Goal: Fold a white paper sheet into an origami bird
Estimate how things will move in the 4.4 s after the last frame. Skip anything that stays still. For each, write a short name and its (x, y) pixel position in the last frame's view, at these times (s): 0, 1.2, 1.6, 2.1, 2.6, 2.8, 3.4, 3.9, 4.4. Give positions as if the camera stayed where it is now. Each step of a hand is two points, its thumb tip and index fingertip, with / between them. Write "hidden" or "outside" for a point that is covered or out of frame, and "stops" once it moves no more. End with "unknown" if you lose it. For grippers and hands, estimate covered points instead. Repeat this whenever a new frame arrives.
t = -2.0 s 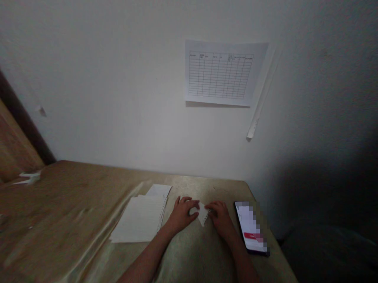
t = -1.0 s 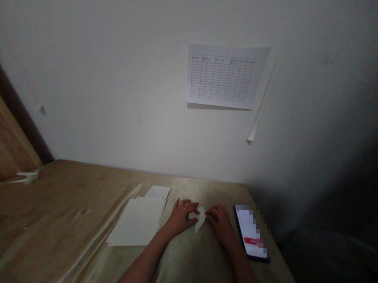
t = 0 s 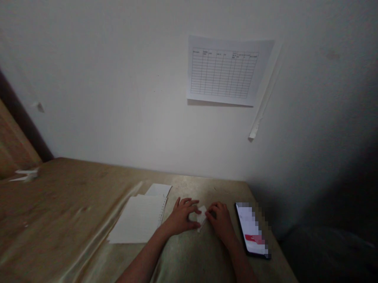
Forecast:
right hand: (208, 212)/(207, 214) (208, 213)/(207, 213) (209, 213)/(207, 213) (211, 212)/(208, 213) (211, 211)/(208, 214) (211, 212)/(208, 213) (207, 219)/(207, 212) (205, 223)/(205, 212) (202, 230)/(204, 214)

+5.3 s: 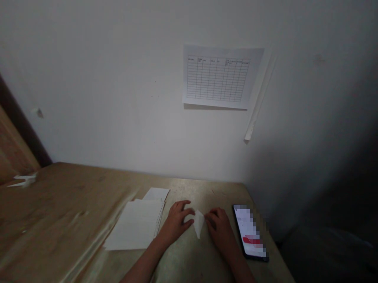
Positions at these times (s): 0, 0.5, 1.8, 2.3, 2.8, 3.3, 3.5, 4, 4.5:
right hand: (210, 221)/(205, 219) (207, 221)/(205, 220) (206, 219)/(203, 219) (207, 220)/(200, 221) (207, 223)/(196, 220) (204, 225)/(196, 222) (203, 226)/(197, 223) stops

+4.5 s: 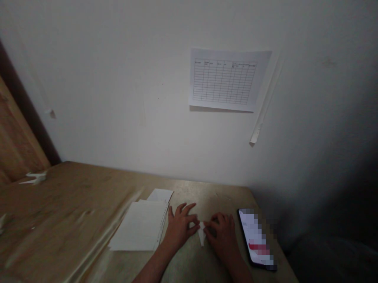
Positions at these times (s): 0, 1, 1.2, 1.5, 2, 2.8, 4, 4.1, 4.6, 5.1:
right hand: (207, 228)/(204, 226) (208, 227)/(208, 227) (208, 227)/(208, 226) (208, 227)/(208, 226) (207, 228)/(204, 224) (210, 220)/(209, 222) stops

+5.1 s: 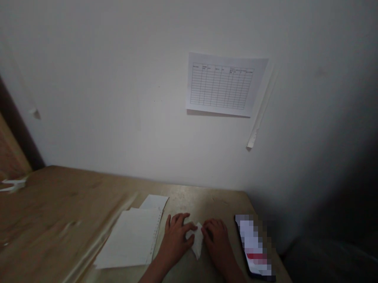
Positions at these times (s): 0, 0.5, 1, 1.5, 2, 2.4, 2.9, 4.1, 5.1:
left hand: (189, 239)/(197, 229) (189, 239)/(197, 229) (190, 242)/(198, 232) (193, 256)/(199, 238) (196, 256)/(197, 244) (194, 243)/(195, 243) (192, 251)/(194, 248) (191, 246)/(188, 242) (194, 246)/(193, 234)
right hand: (205, 230)/(202, 233) (207, 235)/(200, 234) (209, 236)/(199, 233) (208, 239)/(198, 235) (211, 248)/(200, 237) (209, 245)/(200, 238) (206, 241)/(200, 240) (202, 241)/(200, 236) (204, 238)/(200, 234)

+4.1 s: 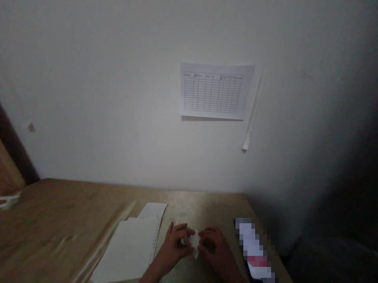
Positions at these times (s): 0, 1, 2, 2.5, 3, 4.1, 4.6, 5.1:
left hand: (192, 254)/(188, 250) (194, 254)/(193, 241) (193, 237)/(198, 231) (193, 237)/(195, 229) (190, 236)/(194, 229) stops
right hand: (202, 248)/(200, 243) (204, 245)/(200, 240) (204, 242)/(200, 236) (204, 237)/(202, 236) (207, 235)/(204, 236) (208, 238)/(203, 229) (207, 236)/(203, 228) (208, 239)/(203, 227)

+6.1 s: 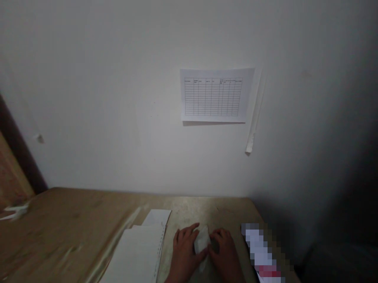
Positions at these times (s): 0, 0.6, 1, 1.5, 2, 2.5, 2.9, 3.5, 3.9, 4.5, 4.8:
left hand: (204, 250)/(203, 235) (205, 259)/(201, 234) (203, 269)/(202, 235) (200, 249)/(201, 239) (202, 239)/(205, 234) (205, 232)/(205, 231) (205, 233)/(204, 229) (204, 231)/(205, 231) (206, 238)/(204, 232) (205, 232)/(204, 232) (204, 232)/(203, 231)

